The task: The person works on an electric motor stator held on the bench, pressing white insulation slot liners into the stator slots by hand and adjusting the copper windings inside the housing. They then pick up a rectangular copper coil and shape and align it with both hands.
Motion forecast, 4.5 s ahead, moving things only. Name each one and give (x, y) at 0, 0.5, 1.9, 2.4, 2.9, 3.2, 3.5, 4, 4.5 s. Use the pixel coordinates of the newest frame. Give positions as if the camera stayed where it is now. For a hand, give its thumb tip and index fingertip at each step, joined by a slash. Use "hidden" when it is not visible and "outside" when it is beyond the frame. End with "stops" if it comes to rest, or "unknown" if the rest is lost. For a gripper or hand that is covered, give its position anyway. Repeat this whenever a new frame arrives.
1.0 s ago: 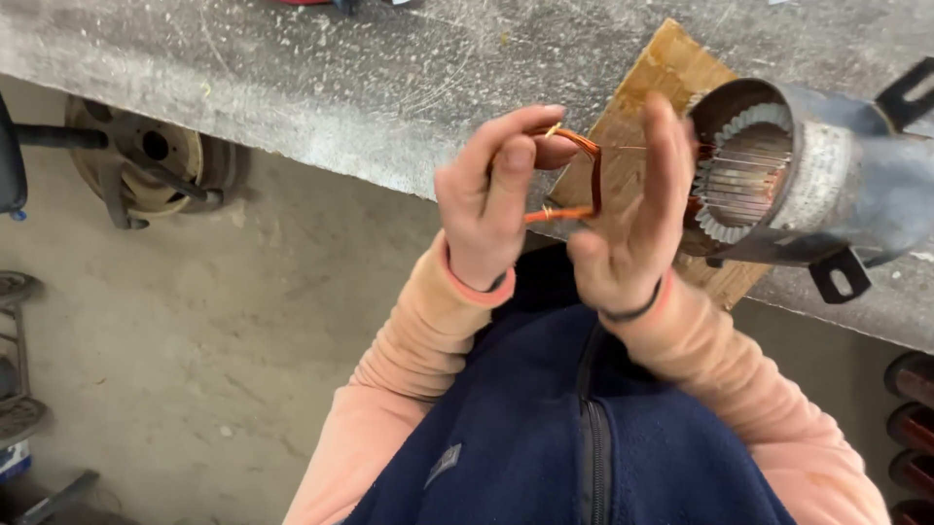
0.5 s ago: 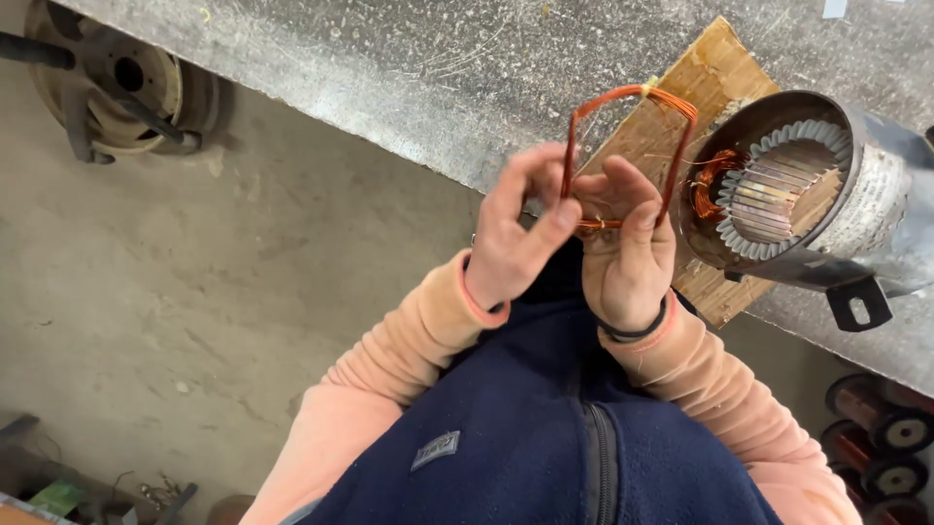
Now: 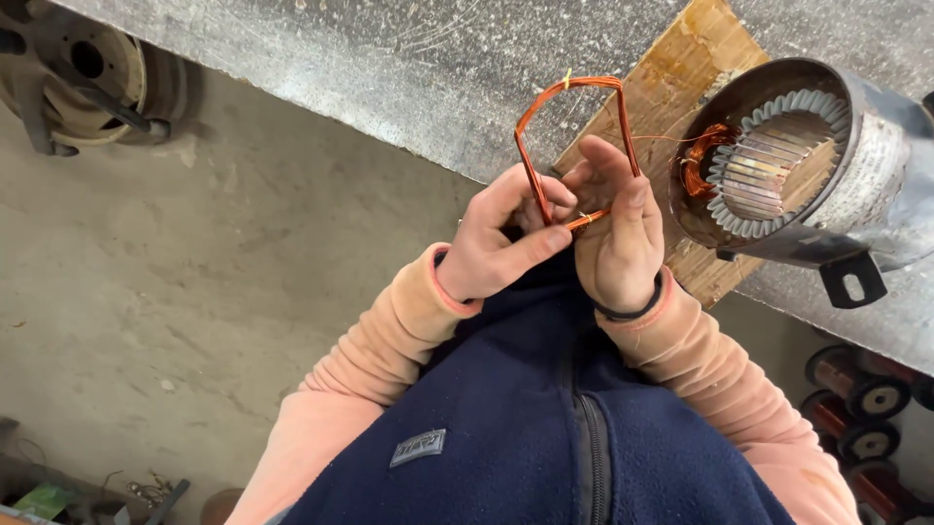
rectangular copper wire coil: (578, 153) (615, 138) (590, 100) (615, 98) (546, 237) (551, 240) (556, 243) (557, 240) (565, 254)
left hand: (566, 235)/(565, 202) (553, 206)/(552, 200) (560, 155)/(533, 170) (549, 148)/(530, 160) (506, 227)/(513, 217) (497, 213)/(514, 219) (502, 217)/(503, 222) (514, 193)/(524, 195) (535, 273)/(542, 210)
right hand: (645, 188)/(593, 150) (608, 203)/(580, 150) (587, 151)/(574, 143) (569, 163)/(559, 167) (609, 218)/(611, 178) (640, 240)/(612, 245) (619, 260)/(607, 244) (561, 276)/(591, 200) (568, 274)/(600, 228)

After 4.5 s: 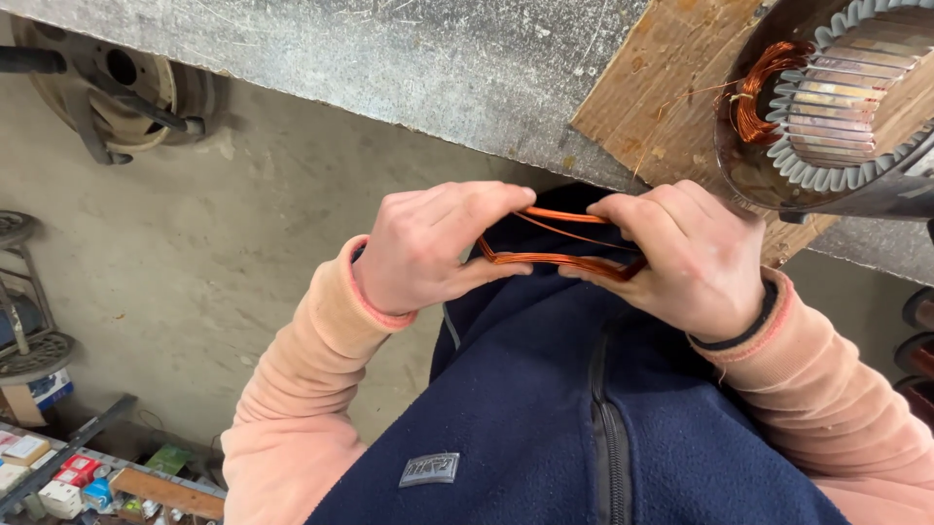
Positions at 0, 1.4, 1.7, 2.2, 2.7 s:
rectangular copper wire coil: (560, 241) (570, 247) (565, 262) (570, 260) (571, 239)
left hand: (529, 265)/(523, 194) (520, 276)/(553, 269) (519, 277)/(546, 276) (559, 243)/(557, 204) (540, 221)/(535, 199)
right hand: (571, 260)/(601, 205) (593, 304)/(581, 283) (612, 273)/(617, 212) (605, 234)/(603, 221) (603, 282)/(597, 267)

